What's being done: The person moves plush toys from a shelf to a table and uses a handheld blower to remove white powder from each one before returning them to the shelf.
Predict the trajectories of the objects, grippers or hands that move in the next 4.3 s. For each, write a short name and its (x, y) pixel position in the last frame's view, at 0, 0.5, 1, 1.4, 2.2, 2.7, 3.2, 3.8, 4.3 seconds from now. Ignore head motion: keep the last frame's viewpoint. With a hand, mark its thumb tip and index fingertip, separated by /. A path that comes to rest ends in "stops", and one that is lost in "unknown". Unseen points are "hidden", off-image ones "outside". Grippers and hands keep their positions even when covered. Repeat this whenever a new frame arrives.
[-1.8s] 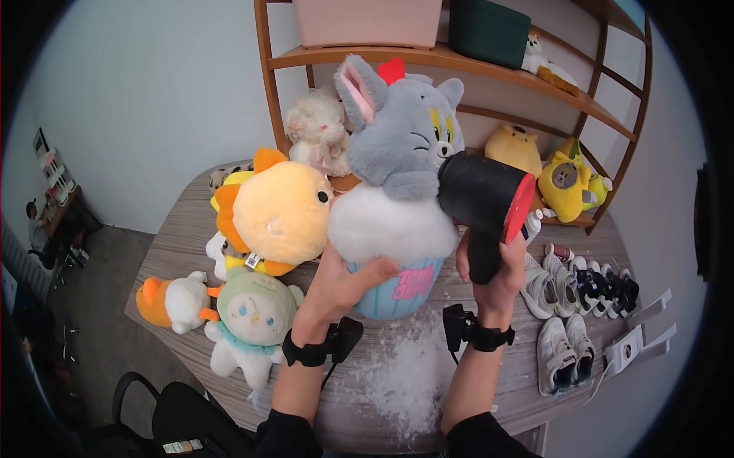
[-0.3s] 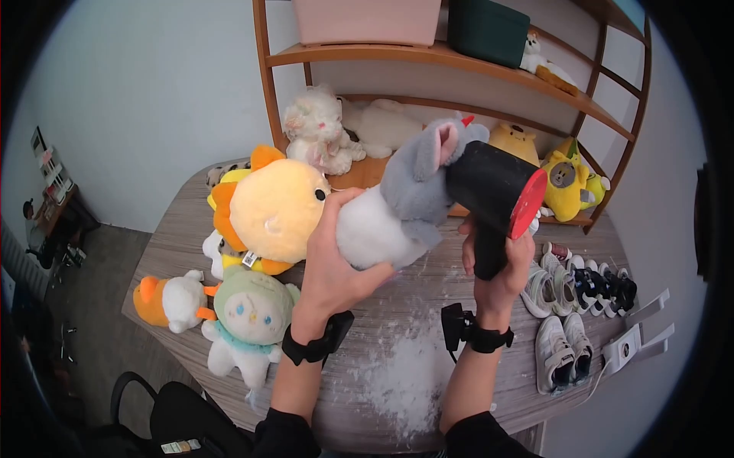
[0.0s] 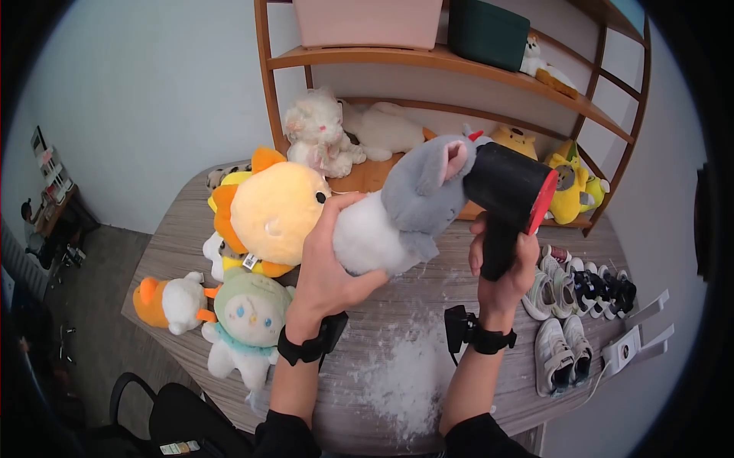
grey cat cupcake plush: (399, 208) (385, 199) (367, 183) (378, 192) (377, 191) (383, 205) (380, 215) (399, 188) (361, 165)
black and red handheld blower: (507, 195) (498, 200) (457, 218) (466, 205) (503, 198) (516, 203) (503, 215) (498, 212) (430, 213)
left hand: (383, 266)/(363, 201) (350, 273)/(335, 197) (342, 264)/(329, 192) (357, 261)/(340, 190) (329, 276)/(328, 207) (314, 280)/(332, 222) (304, 275)/(330, 229) (346, 228)/(331, 183) (409, 265)/(382, 205)
right hand: (531, 229)/(496, 200) (521, 230)/(486, 204) (480, 245)/(456, 221) (489, 239)/(461, 216) (525, 232)/(478, 209) (534, 230)/(481, 213) (518, 234)/(475, 220) (513, 238)/(469, 212) (460, 242)/(429, 221)

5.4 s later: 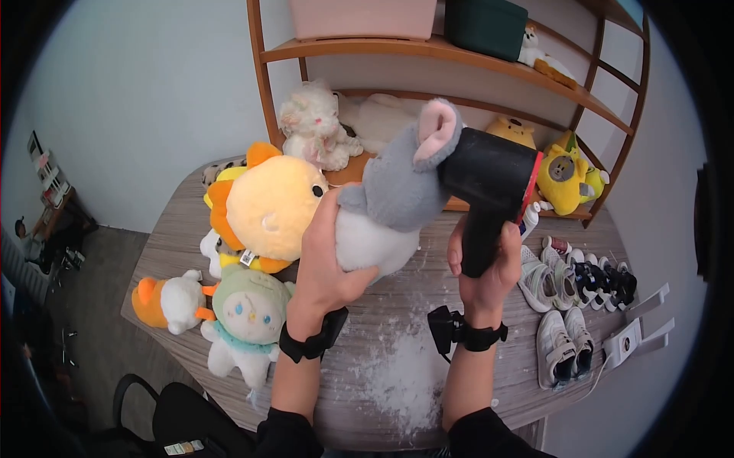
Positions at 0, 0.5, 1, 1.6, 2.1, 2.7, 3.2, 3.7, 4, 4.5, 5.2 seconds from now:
grey cat cupcake plush: (392, 200) (385, 205) (367, 192) (353, 183) (352, 183) (365, 195) (382, 209) (384, 204) (386, 207) (404, 210) (360, 160)
black and red handheld blower: (489, 185) (503, 183) (487, 188) (460, 205) (427, 224) (457, 204) (503, 187) (497, 185) (474, 195) (520, 191) (490, 195)
left hand: (370, 263)/(357, 189) (345, 273)/(341, 192) (319, 273)/(317, 201) (305, 263)/(307, 271) (327, 263)/(319, 192) (338, 258)/(328, 190) (330, 280)/(337, 194) (337, 275)/(337, 194) (360, 265)/(347, 193) (370, 254)/(369, 193) (348, 234)/(318, 175)
right hand: (518, 217)/(472, 203) (522, 216)/(483, 203) (517, 217)/(468, 203) (491, 233)/(455, 217) (458, 249)/(437, 216) (485, 235)/(452, 213) (523, 216)/(479, 204) (521, 212)/(478, 202) (502, 225)/(463, 205) (537, 225)/(490, 206) (518, 235)/(487, 202)

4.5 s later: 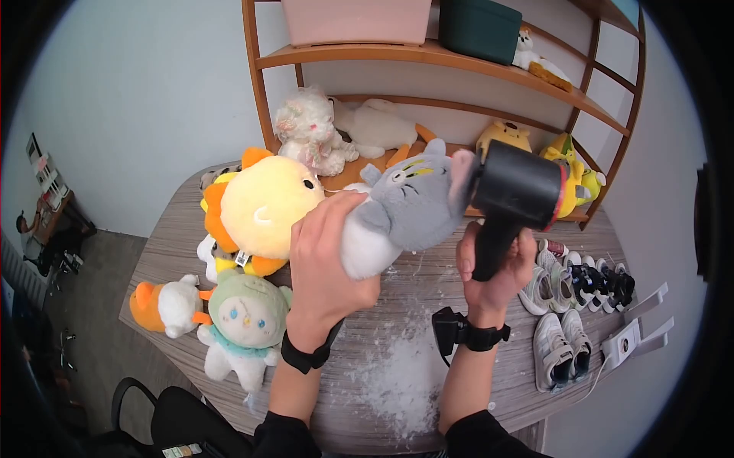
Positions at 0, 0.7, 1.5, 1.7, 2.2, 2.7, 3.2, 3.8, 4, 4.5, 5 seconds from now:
grey cat cupcake plush: (396, 215) (350, 166) (346, 191) (374, 220) (371, 210) (368, 199) (365, 206) (342, 190) (332, 184) (290, 178) (310, 176)
black and red handheld blower: (513, 195) (480, 199) (507, 185) (509, 214) (524, 193) (497, 212) (503, 189) (455, 201) (458, 192) (429, 221) (404, 234)
left hand: (363, 258)/(361, 198) (341, 239)/(309, 181) (322, 286)/(290, 203) (299, 295)/(300, 226) (291, 282)/(313, 225) (317, 268)/(316, 199) (289, 269)/(297, 260) (288, 255)/(297, 242) (288, 255)/(296, 229) (262, 254)/(265, 218) (314, 241)/(285, 192)
right hand: (530, 228)/(482, 210) (509, 238)/(479, 206) (529, 222)/(489, 207) (527, 217)/(485, 206) (541, 226)/(493, 209) (528, 245)/(478, 213) (523, 222)/(483, 210) (491, 221)/(459, 209) (477, 215)/(460, 205) (434, 244)/(446, 225) (409, 264)/(420, 221)

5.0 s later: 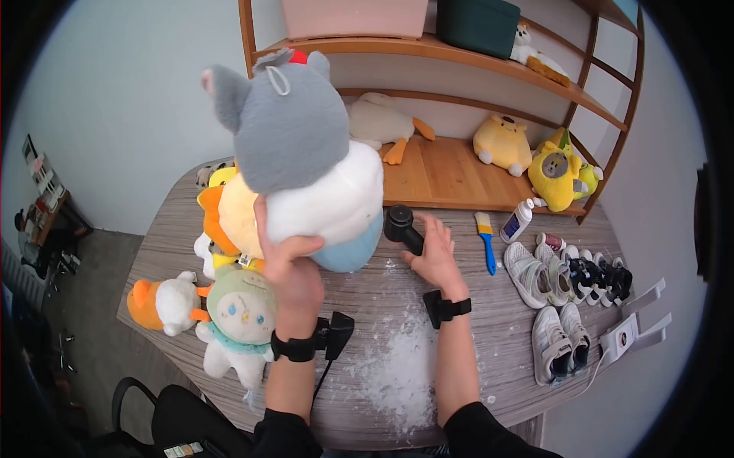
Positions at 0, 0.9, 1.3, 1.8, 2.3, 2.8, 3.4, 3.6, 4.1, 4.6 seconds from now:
grey cat cupcake plush: (307, 169) (466, 128) (469, 119) (458, 102) (458, 106) (467, 108) stops
black and red handheld blower: (401, 228) (408, 233) (408, 233) (408, 233) (408, 233) (408, 233) (406, 230) (415, 226) (503, 181) (470, 175)
round yellow and orange fish plush: (233, 215) (233, 215) (233, 215) (233, 215) (233, 215) (232, 197) (233, 192) (203, 188) (328, 173) (384, 173)
left hand: (313, 235)/(282, 186) (395, 249)/(375, 198) (372, 239)/(352, 195) (370, 241)/(349, 195) (358, 234)/(336, 189) (272, 216)/(221, 190) (254, 213)/(208, 187) (187, 226)/(200, 191) (263, 210)/(300, 180) (300, 208)/(328, 181)
right hand: (407, 257)/(418, 215) (484, 145)/(474, 148) (459, 128)/(471, 138) (443, 118)/(479, 106) (452, 127)/(477, 108) (448, 179)/(462, 169) (416, 259)/(428, 238) (428, 252)/(432, 244) (495, 209)/(473, 209) (467, 209)/(463, 186)

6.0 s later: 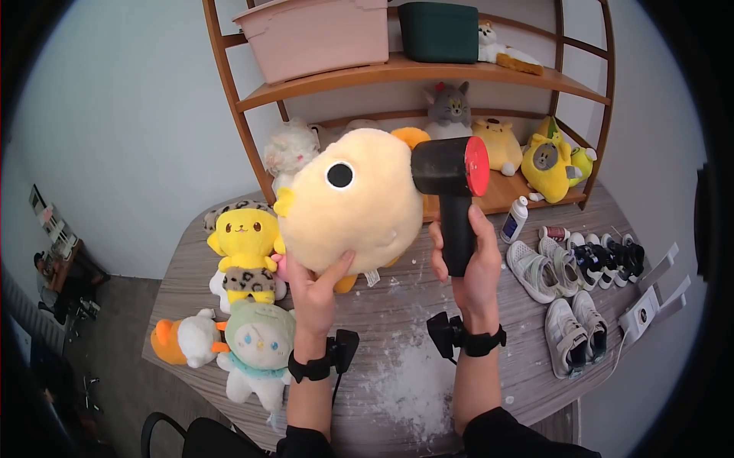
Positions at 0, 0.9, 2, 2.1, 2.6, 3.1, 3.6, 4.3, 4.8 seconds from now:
black and red handheld blower: (451, 181) (436, 189) (333, 289) (332, 290) (348, 296) (402, 230) (454, 200) (371, 265) (425, 216)
round yellow and orange fish plush: (351, 204) (337, 211) (329, 202) (325, 202) (301, 193) (286, 202) (349, 232) (310, 208) (341, 225)
left hand: (349, 253)/(319, 221) (337, 253)/(304, 218) (262, 229)/(295, 208) (253, 229)/(287, 205) (235, 241)/(265, 207) (226, 244)/(249, 211) (292, 236)/(308, 218) (248, 238)/(270, 214) (291, 236)/(304, 215)
right hand: (478, 206)/(441, 215) (460, 224)/(418, 213) (364, 306)/(362, 278) (366, 308)/(363, 280) (384, 308)/(382, 282) (424, 257)/(419, 237) (475, 231)/(453, 202) (404, 282)/(403, 264) (460, 237)/(427, 221)

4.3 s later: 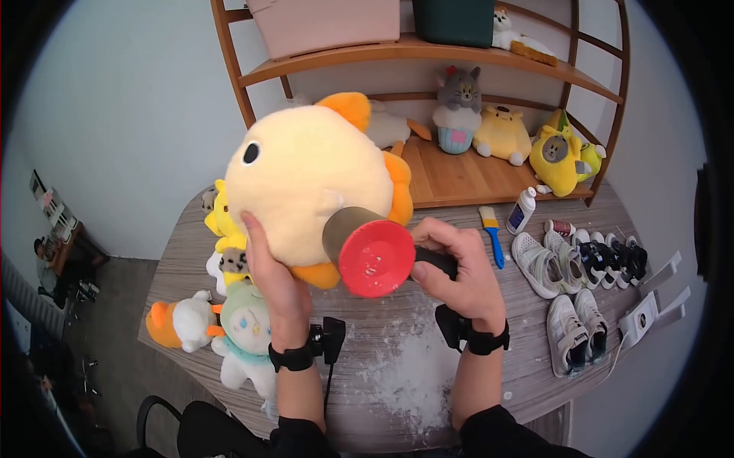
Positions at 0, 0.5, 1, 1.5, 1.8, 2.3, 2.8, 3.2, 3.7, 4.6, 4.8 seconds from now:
black and red handheld blower: (376, 251) (436, 200) (500, 152) (475, 163) (464, 173) (425, 186) (356, 247) (347, 289) (384, 259) (390, 241) (393, 231)
round yellow and orange fish plush: (312, 187) (344, 206) (413, 192) (375, 201) (348, 199) (357, 224) (377, 191) (346, 186) (310, 171) (305, 178) (293, 176)
left hand: (245, 218)/(270, 193) (290, 216)/(305, 194) (360, 239)/(301, 185) (345, 225)/(312, 190) (356, 225)/(284, 193) (380, 251)/(322, 200) (309, 219)/(313, 204) (269, 214)/(294, 195) (250, 219)/(248, 197) (249, 221)/(237, 213) (243, 224)/(233, 218)
right hand: (412, 270)/(410, 250) (476, 225)/(439, 205) (501, 203)/(469, 188) (482, 196)/(452, 186) (494, 196)/(445, 207) (455, 216)/(408, 226) (385, 272)/(366, 251) (387, 307)/(385, 286) (417, 275)/(409, 263) (424, 266)/(395, 226) (428, 257)/(398, 222)

